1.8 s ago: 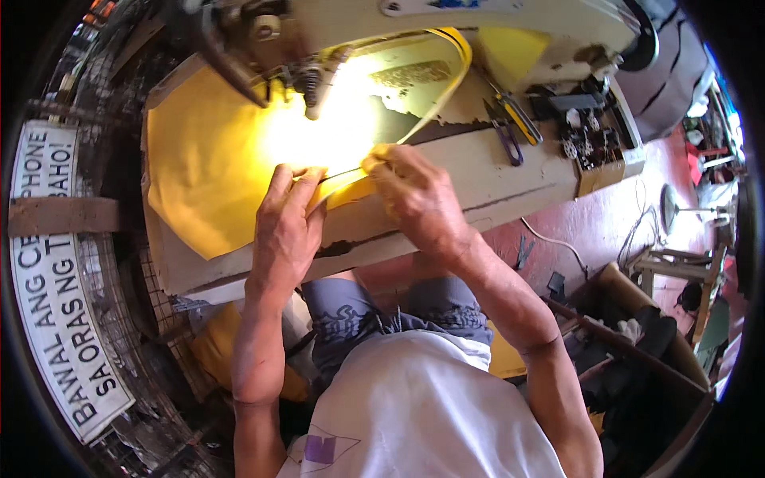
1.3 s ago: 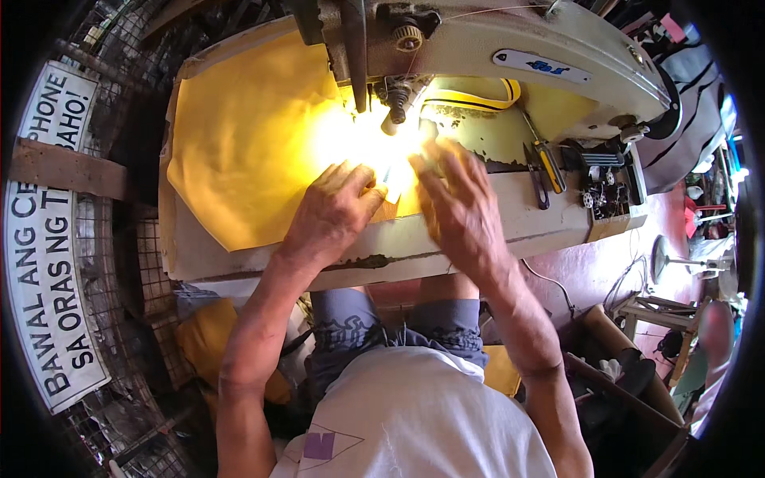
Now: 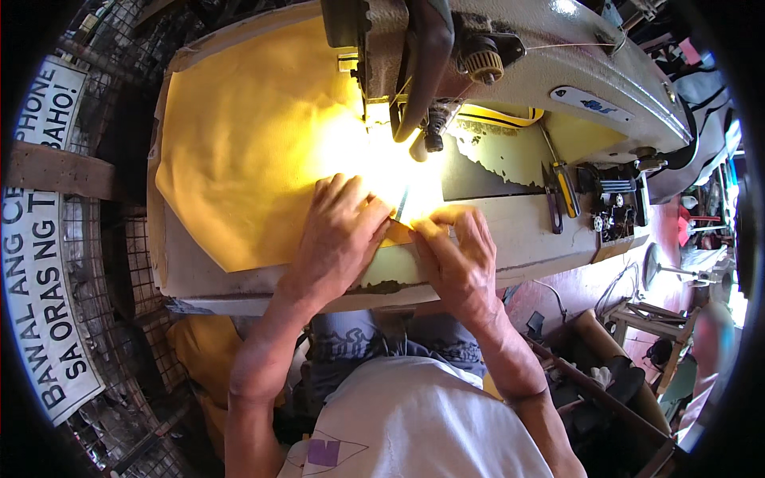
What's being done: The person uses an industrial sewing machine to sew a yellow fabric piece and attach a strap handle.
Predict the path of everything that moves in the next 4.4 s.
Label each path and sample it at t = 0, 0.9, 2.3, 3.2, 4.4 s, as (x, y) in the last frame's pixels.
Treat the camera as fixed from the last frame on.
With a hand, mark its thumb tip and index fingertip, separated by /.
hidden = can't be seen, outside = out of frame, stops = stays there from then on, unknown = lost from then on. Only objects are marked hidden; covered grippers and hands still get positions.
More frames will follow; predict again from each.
yellow strap with black stripe: (478, 117) (487, 153) (530, 164) (534, 164) (536, 146)
left hand: (387, 221)/(389, 200) (346, 196)/(369, 186) (359, 190)/(354, 173) (346, 201)/(348, 172) (357, 196)/(363, 175)
right hand: (422, 243)/(423, 227) (374, 241)/(374, 210) (406, 222)/(385, 195) (397, 223)/(381, 192) (399, 193)/(380, 173)

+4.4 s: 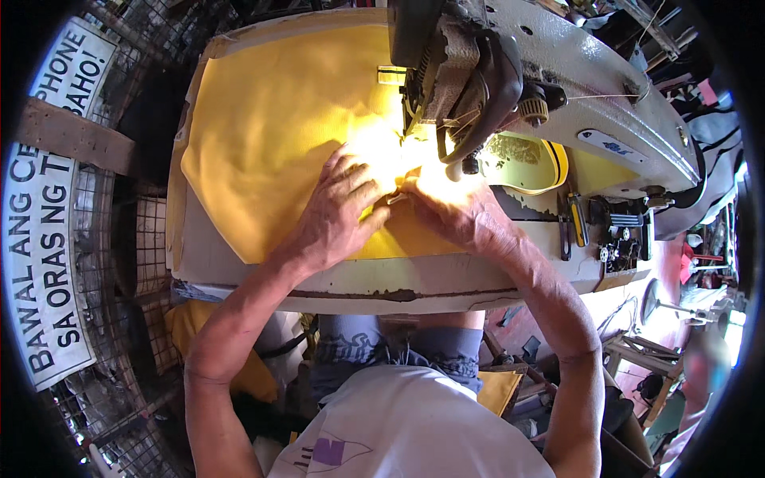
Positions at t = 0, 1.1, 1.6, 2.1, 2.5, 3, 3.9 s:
left hand: (384, 205)/(392, 186) (388, 170)/(387, 166) (384, 190)/(398, 173) (389, 194)/(400, 173) (385, 194)/(397, 172) (373, 181)/(394, 157) (374, 178)/(393, 154)
right hand: (423, 207)/(409, 186) (434, 180)/(440, 178) (425, 199)/(415, 183) (414, 197)/(414, 182) (414, 195)/(415, 179) (415, 182)/(431, 165) (422, 177)/(435, 161)

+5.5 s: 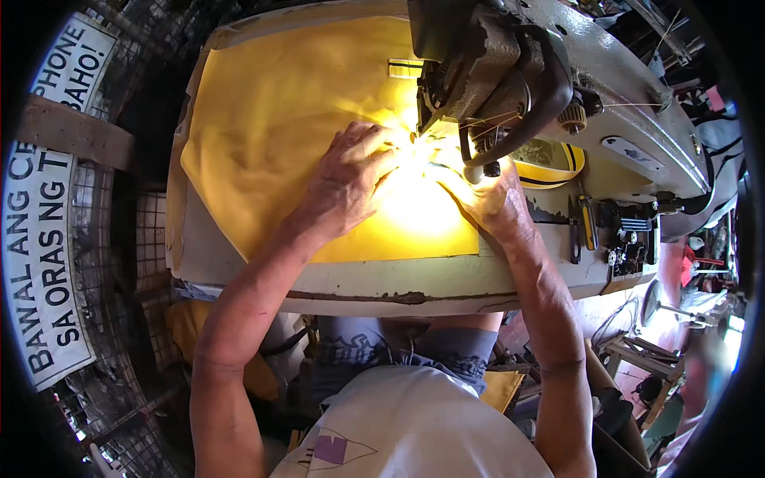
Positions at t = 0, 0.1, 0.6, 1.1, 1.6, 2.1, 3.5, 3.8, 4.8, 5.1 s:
yellow fabric panel: (329, 143) (329, 144) (328, 145) (333, 146) (336, 148) (333, 143) (334, 137) (310, 194) (375, 222) (372, 216)
yellow strap with black stripe: (575, 168) (576, 169) (574, 173) (572, 174) (571, 173) (576, 168) (572, 164) (372, 65) (357, 43) (352, 30)
left hand: (399, 172)/(404, 158) (400, 174)/(405, 158) (400, 177)/(407, 161) (394, 186)/(407, 164) (397, 196)/(407, 165) (388, 198)/(405, 160) (381, 173)/(399, 130) (406, 199)/(397, 141) (407, 213)/(402, 168) (405, 201)/(405, 149)
right hand: (443, 172)/(453, 164) (443, 176)/(455, 171) (443, 181)/(444, 167) (439, 180)/(460, 182) (452, 186)/(452, 175) (454, 183)/(463, 181) (701, 191)/(710, 175) (709, 182)/(701, 181) (706, 191)/(714, 183) (705, 132)/(703, 119)

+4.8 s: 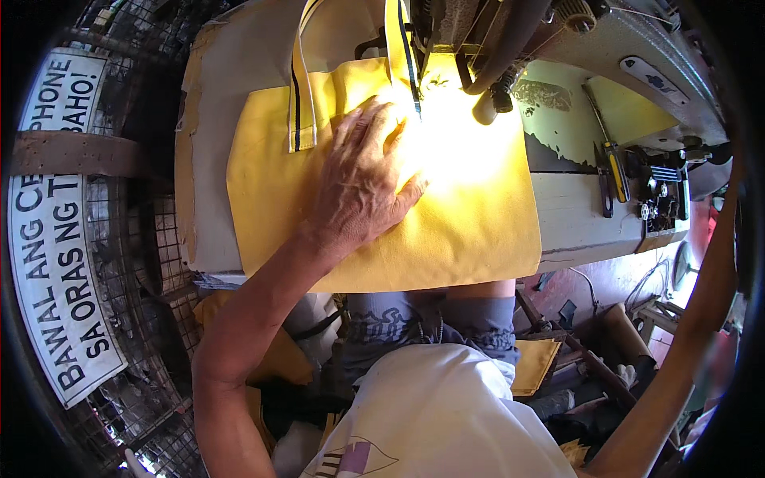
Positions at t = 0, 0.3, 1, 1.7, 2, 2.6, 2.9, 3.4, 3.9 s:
yellow fabric panel: (388, 185) (385, 180) (383, 175) (380, 174) (380, 177) (455, 195) (487, 167) (496, 170) (497, 174)
yellow strap with black stripe: (341, 6) outside outside outside outside (243, 31) (209, 157) (211, 193) (209, 189)
left hand: (422, 172)/(410, 125) (419, 160)/(411, 106) (404, 140)/(407, 94) (403, 135)/(406, 98) (402, 132)/(406, 87) (434, 150)/(409, 102) (387, 125)/(400, 110) (395, 144)/(403, 117) (402, 149)/(413, 120)

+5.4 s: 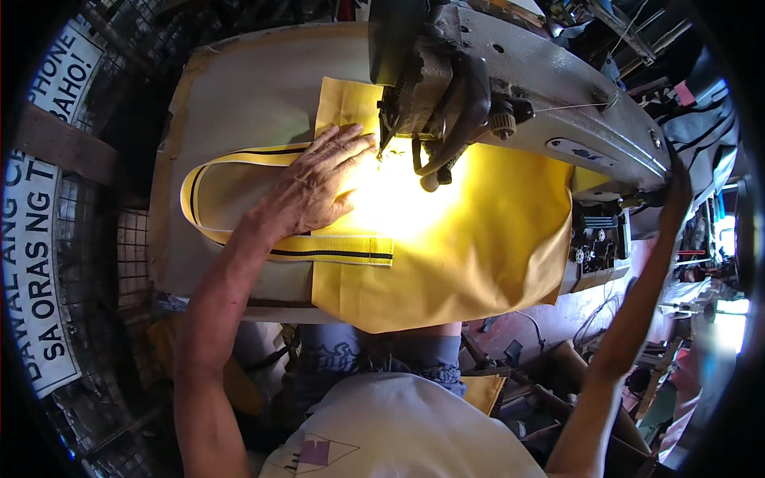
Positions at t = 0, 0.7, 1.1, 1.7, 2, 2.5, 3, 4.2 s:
yellow fabric panel: (436, 221) (434, 221) (438, 220) (436, 222) (438, 224) (410, 168) (402, 158) (391, 144)
yellow strap with black stripe: (189, 194) (190, 189) (190, 189) (188, 190) (189, 191) (374, 354) (388, 341) (419, 337)
left hand: (355, 191)/(372, 148) (357, 189)/(374, 147) (351, 158)/(366, 135) (357, 123)/(370, 99) (386, 101)/(383, 82) (304, 167)/(310, 144) (295, 179)/(298, 144) (370, 212)/(376, 172)
right hand: (665, 176)/(672, 156) (668, 164)/(666, 156) (597, 277)/(604, 272) (527, 285)/(551, 269) (517, 290)/(530, 276) (490, 139)/(484, 119) (447, 201)/(457, 161) (418, 206)/(404, 177)

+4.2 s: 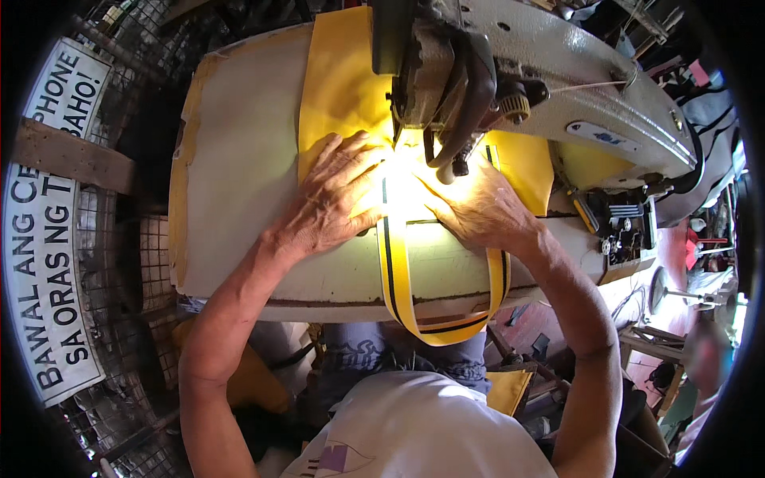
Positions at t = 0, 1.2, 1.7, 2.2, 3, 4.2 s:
yellow fabric panel: (406, 137) (405, 135) (405, 135) (311, 158) (308, 157) (306, 162)
yellow strap with black stripe: (442, 335) (442, 332) (438, 334) (553, 194) (560, 175) (559, 176)
left hand: (388, 208)/(391, 167) (389, 197)/(391, 151) (374, 179)/(380, 137) (379, 237)/(342, 188) (389, 206)/(382, 155) (396, 216)/(385, 166)
right hand: (437, 200)/(421, 171) (671, 107)/(669, 104) (695, 128)/(692, 117) (579, 226)/(584, 206) (593, 222)/(621, 205) (465, 238)/(459, 211)

